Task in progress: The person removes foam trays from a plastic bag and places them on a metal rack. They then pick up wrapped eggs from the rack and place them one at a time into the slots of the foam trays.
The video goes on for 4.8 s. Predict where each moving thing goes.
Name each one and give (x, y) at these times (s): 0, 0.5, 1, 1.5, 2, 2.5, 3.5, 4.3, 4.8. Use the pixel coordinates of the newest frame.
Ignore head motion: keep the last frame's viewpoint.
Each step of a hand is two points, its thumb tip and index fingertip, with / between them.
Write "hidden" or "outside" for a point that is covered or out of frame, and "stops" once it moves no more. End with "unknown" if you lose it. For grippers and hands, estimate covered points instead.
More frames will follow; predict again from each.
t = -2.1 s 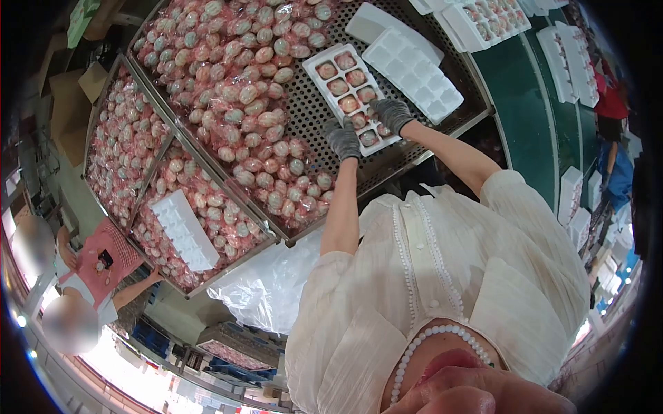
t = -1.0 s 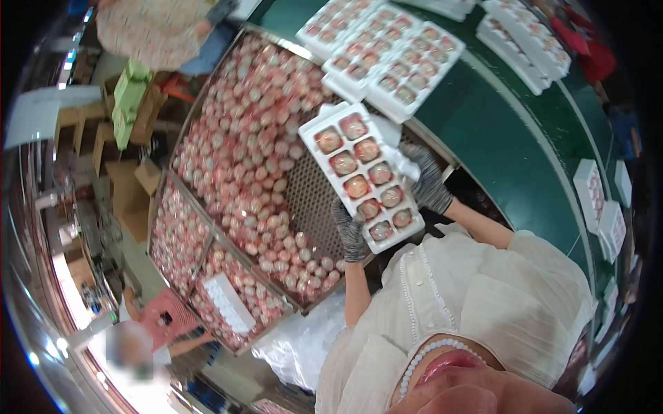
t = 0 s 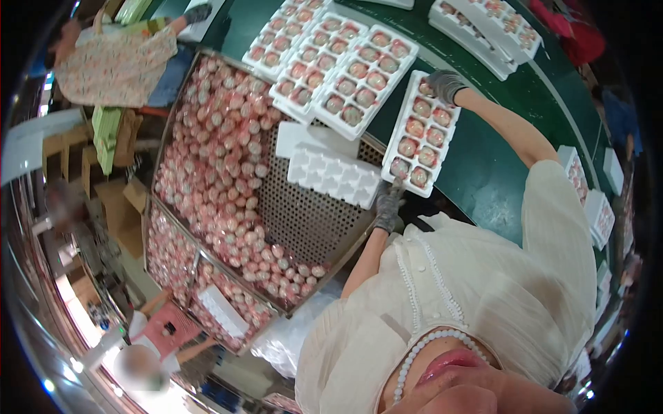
white foam tray full of eggs: (423, 134) (402, 113) (362, 93) stops
white ten-slot foam tray: (334, 175) (334, 175) (337, 175) (355, 174) (331, 209) (292, 243) (309, 230) stops
white foam tray lid: (314, 140) (314, 140) (314, 140) (307, 144) (289, 193) (283, 225) hidden hidden hidden
egg in red plastic wrap: hidden hidden hidden hidden hidden hidden (267, 256) (275, 255) (274, 222)
left hand: (401, 182)/(386, 175) (374, 141)/(364, 140) (312, 153)/(301, 158) (346, 195)/(341, 195) (317, 228)/(318, 227) (284, 263)/(281, 261) (304, 243)/(297, 247) (263, 254)/(259, 249) (273, 230)/(269, 226)
right hand: (438, 92)/(438, 87) (417, 116)/(419, 112) (372, 125)/(370, 120) (324, 150)/(332, 127) (305, 199)/(309, 192) (294, 222)/(292, 209) (271, 259)/(262, 254) (270, 254)/(273, 250) (272, 224)/(272, 217)

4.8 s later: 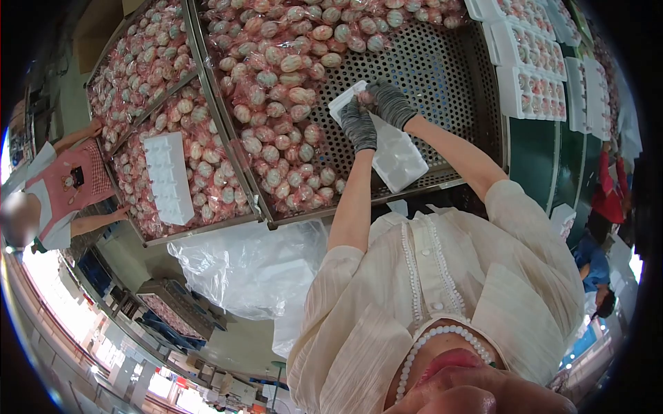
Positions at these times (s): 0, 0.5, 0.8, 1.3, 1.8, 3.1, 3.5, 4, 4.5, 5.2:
egg in red plastic wrap: hidden hidden hidden (301, 111) (354, 108) hidden hidden (350, 113) stops
egg in red plastic wrap: hidden hidden hidden hidden hidden (298, 112) (338, 112) (379, 118) (377, 115) hidden
left hand: (361, 107)/(357, 99) (360, 118)/(357, 104) (360, 117)/(359, 109) (333, 121)/(326, 113) (341, 114)/(332, 107) (339, 131)/(334, 122) (326, 125)/(326, 118) (375, 127)/(371, 122) (374, 128)/(371, 120) (293, 128)/(294, 124)
right hand: (367, 100)/(370, 92) (364, 103)/(362, 99) (363, 106)/(364, 100) (298, 106)/(306, 88) (358, 119)/(355, 101) (305, 119)/(295, 103) (341, 123)/(342, 108) (387, 133)/(383, 117) (375, 122)/(378, 115) (352, 123)/(351, 106)

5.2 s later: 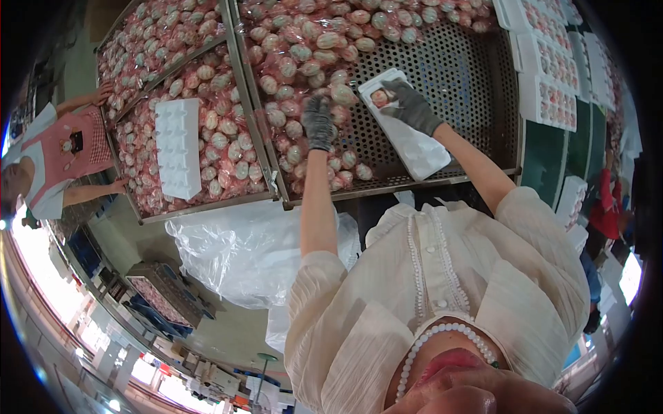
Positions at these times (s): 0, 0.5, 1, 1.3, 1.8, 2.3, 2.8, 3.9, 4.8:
egg in red plastic wrap: (342, 95) (390, 111) (389, 112) (391, 113) stops
egg in red plastic wrap: hidden hidden hidden (330, 107) (385, 130) (431, 122) (427, 122) (420, 123) (421, 121)
egg in red plastic wrap: hidden hidden hidden hidden hidden hidden hidden (346, 81) (411, 132)
left hand: (327, 102)/(327, 99) (383, 123)/(379, 112) (370, 132)/(364, 116) (342, 114)/(338, 103) (383, 132)/(381, 125) (427, 133)/(425, 118) (421, 130)/(418, 121) (352, 85)/(341, 78) (404, 130)/(399, 129)
right hand: (388, 104)/(386, 88) (395, 123)/(395, 101) (392, 118)/(391, 116) (395, 118)/(396, 118) (401, 146)/(393, 124) (432, 133)/(438, 112) (437, 132)/(432, 114) (416, 125)/(417, 115) (419, 147)/(417, 132)

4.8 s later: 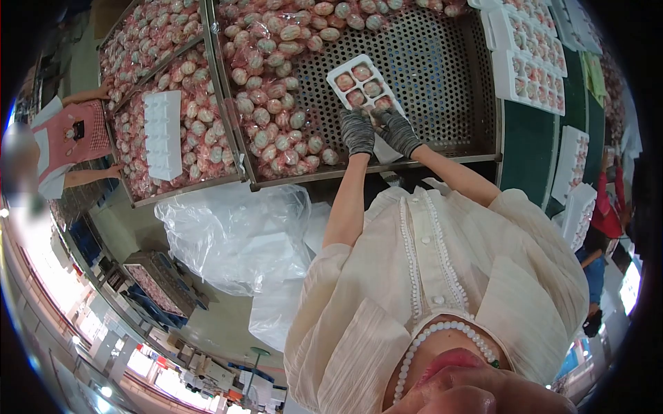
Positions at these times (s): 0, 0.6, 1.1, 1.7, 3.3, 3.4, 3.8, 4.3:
egg in red plastic wrap: hidden hidden (271, 86) (394, 117) (357, 120) (369, 132) stops
left hand: (362, 111)/(359, 112) (356, 116)/(355, 110) (277, 89)/(276, 85) (376, 116)/(377, 112) (352, 127)/(347, 120) (367, 132)/(363, 127) (382, 135)/(365, 129) (374, 141)/(366, 132)
right hand: (377, 128)/(375, 113) (372, 118)/(371, 114) (372, 118)/(371, 115) (387, 125)/(390, 110) (364, 123)/(365, 112) (376, 129)/(378, 117) (387, 131)/(386, 128) (383, 142)/(379, 128)

